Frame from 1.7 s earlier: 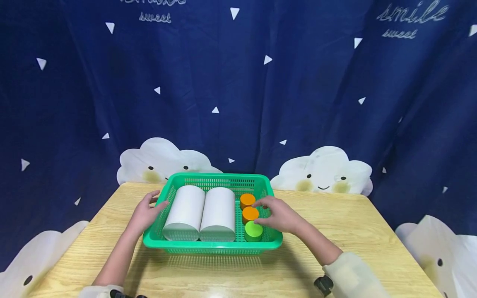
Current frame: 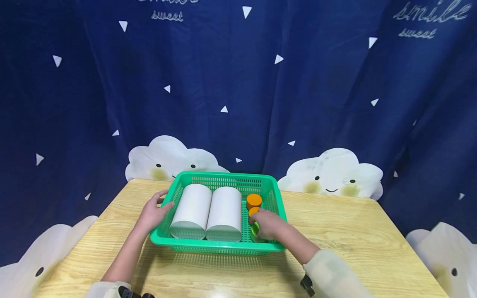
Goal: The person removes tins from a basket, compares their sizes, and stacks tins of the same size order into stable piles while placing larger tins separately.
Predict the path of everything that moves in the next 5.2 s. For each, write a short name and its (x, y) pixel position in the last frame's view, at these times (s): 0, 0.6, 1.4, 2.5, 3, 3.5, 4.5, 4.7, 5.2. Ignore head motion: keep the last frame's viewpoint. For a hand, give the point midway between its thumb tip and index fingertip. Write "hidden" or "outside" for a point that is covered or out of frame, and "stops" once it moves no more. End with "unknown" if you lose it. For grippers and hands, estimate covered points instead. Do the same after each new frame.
green round tin: (256, 230) (251, 229) (250, 230) (251, 224) (255, 218) (257, 214) (270, 205) (274, 202) (281, 199)
right hand: (256, 233) (250, 231) (248, 231) (251, 224) (253, 216) (255, 212) (268, 202) (272, 200) (280, 196)

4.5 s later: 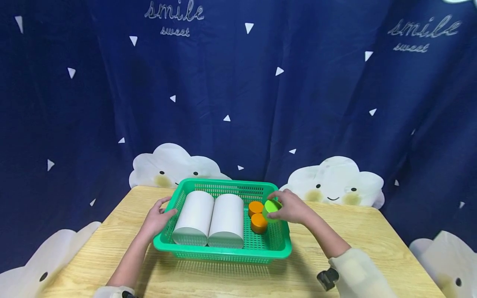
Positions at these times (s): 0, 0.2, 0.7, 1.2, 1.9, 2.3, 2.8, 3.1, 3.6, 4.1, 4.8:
green round tin: (271, 210) (276, 208) (283, 205) (291, 204) (296, 210) (298, 214) (297, 217) stops
right hand: (270, 208) (274, 206) (282, 202) (290, 200) (296, 206) (298, 210) (297, 215) (296, 215) (293, 215) (292, 214) (295, 207)

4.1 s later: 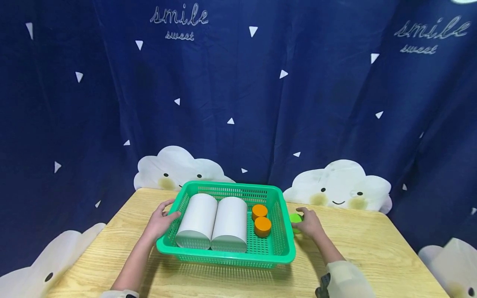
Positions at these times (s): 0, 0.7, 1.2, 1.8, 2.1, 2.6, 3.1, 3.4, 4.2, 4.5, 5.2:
right hand: (297, 218) (300, 211) (294, 202) (269, 209) (261, 214) (251, 222) (253, 226) (254, 229) (257, 229) (257, 229) (255, 223)

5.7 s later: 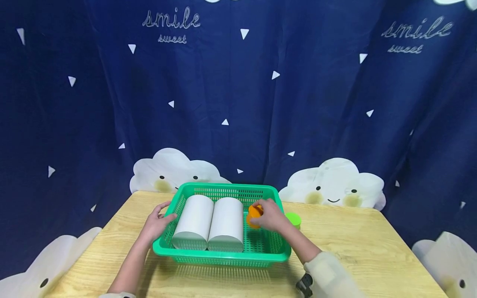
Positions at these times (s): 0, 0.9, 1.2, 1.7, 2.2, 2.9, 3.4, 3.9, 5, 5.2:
orange round tin: (254, 220) (268, 207) (272, 205) (281, 202) (292, 203) (296, 212) (294, 213) stops
right hand: (254, 215) (266, 204) (271, 201) (281, 197) (291, 199) (296, 208) (294, 210) stops

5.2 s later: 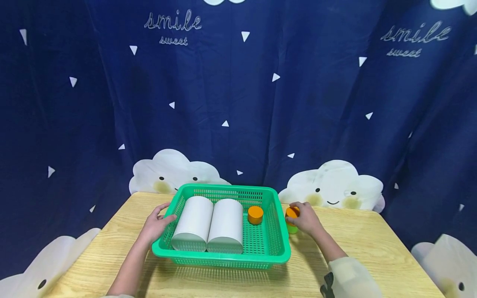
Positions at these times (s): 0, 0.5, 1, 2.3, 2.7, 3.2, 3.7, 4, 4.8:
right hand: (291, 212) (294, 207) (294, 200) (266, 198) (258, 203) (253, 206) (248, 209) (248, 210) (249, 216)

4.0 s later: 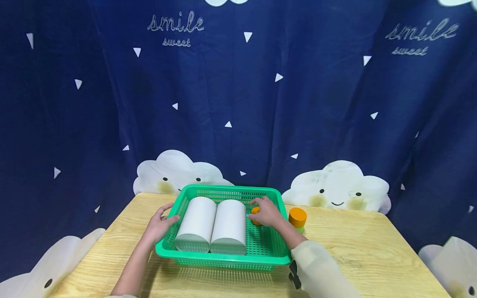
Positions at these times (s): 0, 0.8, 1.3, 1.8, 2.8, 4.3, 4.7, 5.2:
orange round tin: (256, 215) (256, 215) (255, 218) (254, 219) (253, 216) (261, 204) (264, 204) (266, 202)
right hand: (251, 211) (252, 217) (254, 219) (254, 220) (252, 215) (260, 201) (262, 200) (264, 199)

